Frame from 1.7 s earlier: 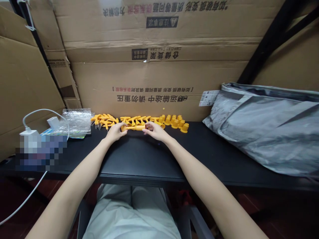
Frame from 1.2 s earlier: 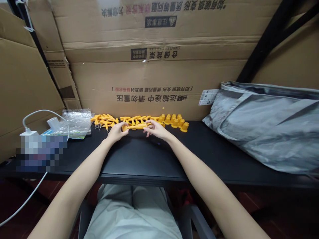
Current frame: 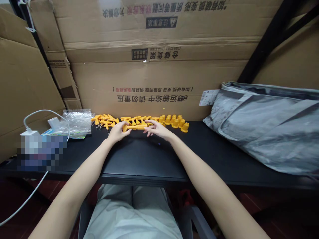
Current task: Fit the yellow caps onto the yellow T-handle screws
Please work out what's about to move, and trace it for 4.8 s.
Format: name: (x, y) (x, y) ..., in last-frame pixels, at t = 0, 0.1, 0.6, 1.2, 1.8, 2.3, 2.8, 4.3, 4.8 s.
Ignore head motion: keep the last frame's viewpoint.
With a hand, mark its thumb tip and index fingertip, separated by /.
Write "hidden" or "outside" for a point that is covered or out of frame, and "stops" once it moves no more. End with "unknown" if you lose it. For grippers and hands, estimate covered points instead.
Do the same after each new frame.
yellow T-handle screw: (128, 127) (128, 127) (128, 128) (127, 128) (128, 127) (128, 128) (127, 128) (127, 128) (135, 117)
yellow cap: (142, 127) (141, 126) (141, 127) (141, 127) (141, 127) (141, 128) (140, 127) (140, 127) (148, 119)
left hand: (130, 130)/(128, 127) (130, 130)/(128, 127) (130, 130)/(128, 127) (130, 130)/(128, 127) (131, 130)/(129, 127) (131, 130)/(128, 127) (131, 130)/(127, 127) (130, 130)/(127, 127) (130, 129)/(127, 121)
right hand: (143, 129)/(143, 124) (144, 130)/(143, 123) (142, 129)/(145, 126) (142, 129)/(145, 127) (143, 125)/(146, 131) (142, 124)/(144, 132) (141, 133)/(144, 127) (140, 129)/(144, 130) (146, 121)/(151, 121)

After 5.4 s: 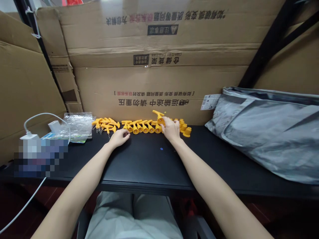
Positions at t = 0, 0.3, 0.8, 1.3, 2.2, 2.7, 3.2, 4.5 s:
yellow T-handle screw: (159, 115) (159, 118) (161, 122) (161, 123) (161, 123) (161, 123) hidden hidden
yellow cap: (161, 121) (161, 124) (164, 128) (164, 129) (164, 129) (164, 129) hidden hidden
yellow cap: (187, 132) (187, 132) (187, 132) (187, 132) (184, 132) (168, 134) (162, 132) (143, 137)
yellow T-handle screw: hidden hidden hidden hidden hidden hidden (102, 128) (126, 134)
left hand: (129, 135)/(130, 136) (129, 135)/(130, 137) (129, 135)/(129, 137) (129, 135)/(129, 137) (128, 135)/(129, 137) (129, 135)/(129, 137) (107, 128)/(108, 125) (129, 136)/(127, 136)
right hand: (162, 124)/(160, 119) (164, 126)/(162, 122) (167, 130)/(164, 124) (165, 127)/(163, 125) (182, 133)/(186, 127) (167, 134)/(169, 134) (159, 136)/(163, 136) (146, 140)/(142, 136)

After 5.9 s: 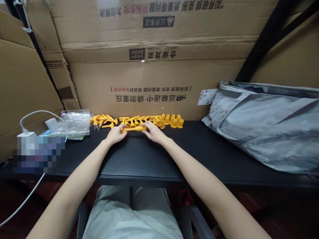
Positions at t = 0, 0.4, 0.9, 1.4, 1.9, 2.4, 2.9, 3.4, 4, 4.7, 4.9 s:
right hand: (143, 131)/(140, 127) (142, 130)/(139, 126) (141, 130)/(139, 128) (141, 131)/(141, 126) (143, 122)/(143, 131) (142, 121)/(145, 132) (141, 131)/(143, 126) (140, 125)/(144, 132) (141, 131)/(141, 125) stops

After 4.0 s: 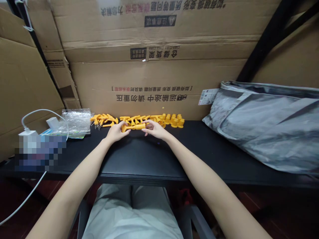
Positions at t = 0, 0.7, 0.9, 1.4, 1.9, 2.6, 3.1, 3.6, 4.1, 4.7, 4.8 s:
yellow cap: (140, 126) (140, 126) (140, 126) (167, 115) (156, 118) (161, 119) (161, 119) (161, 119) (161, 124) (161, 124) hidden
yellow T-handle screw: (127, 127) (127, 128) (127, 127) (158, 109) (153, 112) (156, 116) (153, 115) (152, 115) (157, 117) (157, 117) hidden
yellow cap: (174, 123) (174, 123) (174, 123) (174, 123) (174, 123) (174, 123) (174, 123) (174, 123) (173, 121) (164, 134) (156, 132)
left hand: (130, 130)/(127, 127) (130, 130)/(127, 127) (130, 130)/(128, 126) (129, 131)/(128, 132) (128, 132)/(129, 133) (129, 133)/(130, 134) (129, 133)/(130, 134) (129, 133)/(130, 134) (129, 133)/(130, 134) (127, 131)/(128, 133) (124, 129)/(125, 129)
right hand: (142, 130)/(141, 125) (142, 130)/(142, 125) (142, 130)/(142, 124) (161, 114)/(167, 113) (153, 119)/(156, 116) (151, 120)/(153, 118) (150, 120)/(151, 117) (150, 120)/(149, 117) (174, 120)/(173, 114) (160, 135)/(161, 133) (152, 137)/(153, 133)

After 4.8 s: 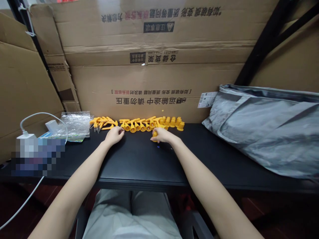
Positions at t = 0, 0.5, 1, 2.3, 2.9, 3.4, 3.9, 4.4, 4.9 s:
yellow cap: (156, 135) (145, 135) (144, 135) (139, 132) stops
yellow T-handle screw: hidden hidden (108, 119) (123, 126) (126, 129) stops
yellow T-handle screw: (109, 128) (111, 131) (101, 133) stops
left hand: (123, 132)/(124, 132) (110, 132)/(111, 129) (111, 121)/(111, 120) (129, 127)/(123, 119) (126, 133)/(125, 124) (127, 134)/(127, 131) stops
right hand: (152, 140)/(152, 136) (142, 140)/(143, 136) (141, 139)/(143, 136) (139, 135)/(135, 129) (142, 133)/(137, 128) (143, 132)/(137, 127) (143, 134)/(141, 125) (140, 130)/(143, 131) (141, 128)/(145, 133)

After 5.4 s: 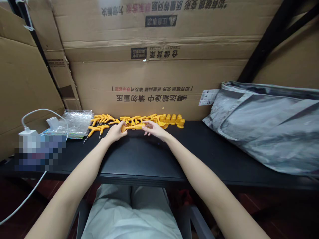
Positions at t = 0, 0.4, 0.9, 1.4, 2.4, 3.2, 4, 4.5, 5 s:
yellow cap: (140, 127) (140, 126) (140, 128) (140, 128) (140, 127) (158, 116) (152, 120) hidden hidden
yellow T-handle screw: (126, 128) (127, 128) (127, 129) (127, 129) (127, 128) (151, 110) (148, 117) hidden hidden
yellow T-handle screw: (102, 129) (102, 129) (102, 129) (102, 129) (102, 129) (102, 129) (102, 129) (103, 129) (112, 132)
left hand: (127, 132)/(127, 127) (131, 132)/(127, 129) (131, 131)/(127, 128) (131, 132)/(127, 127) (131, 131)/(128, 127) (130, 131)/(129, 122) (128, 132)/(129, 131) (108, 129)/(110, 127) (111, 132)/(115, 129)
right hand: (141, 127)/(141, 125) (141, 130)/(142, 125) (141, 124)/(144, 132) (141, 122)/(144, 132) (143, 122)/(140, 131) (153, 117)/(156, 113) (146, 122)/(147, 114) (159, 116)/(160, 109) (179, 126)/(177, 124)

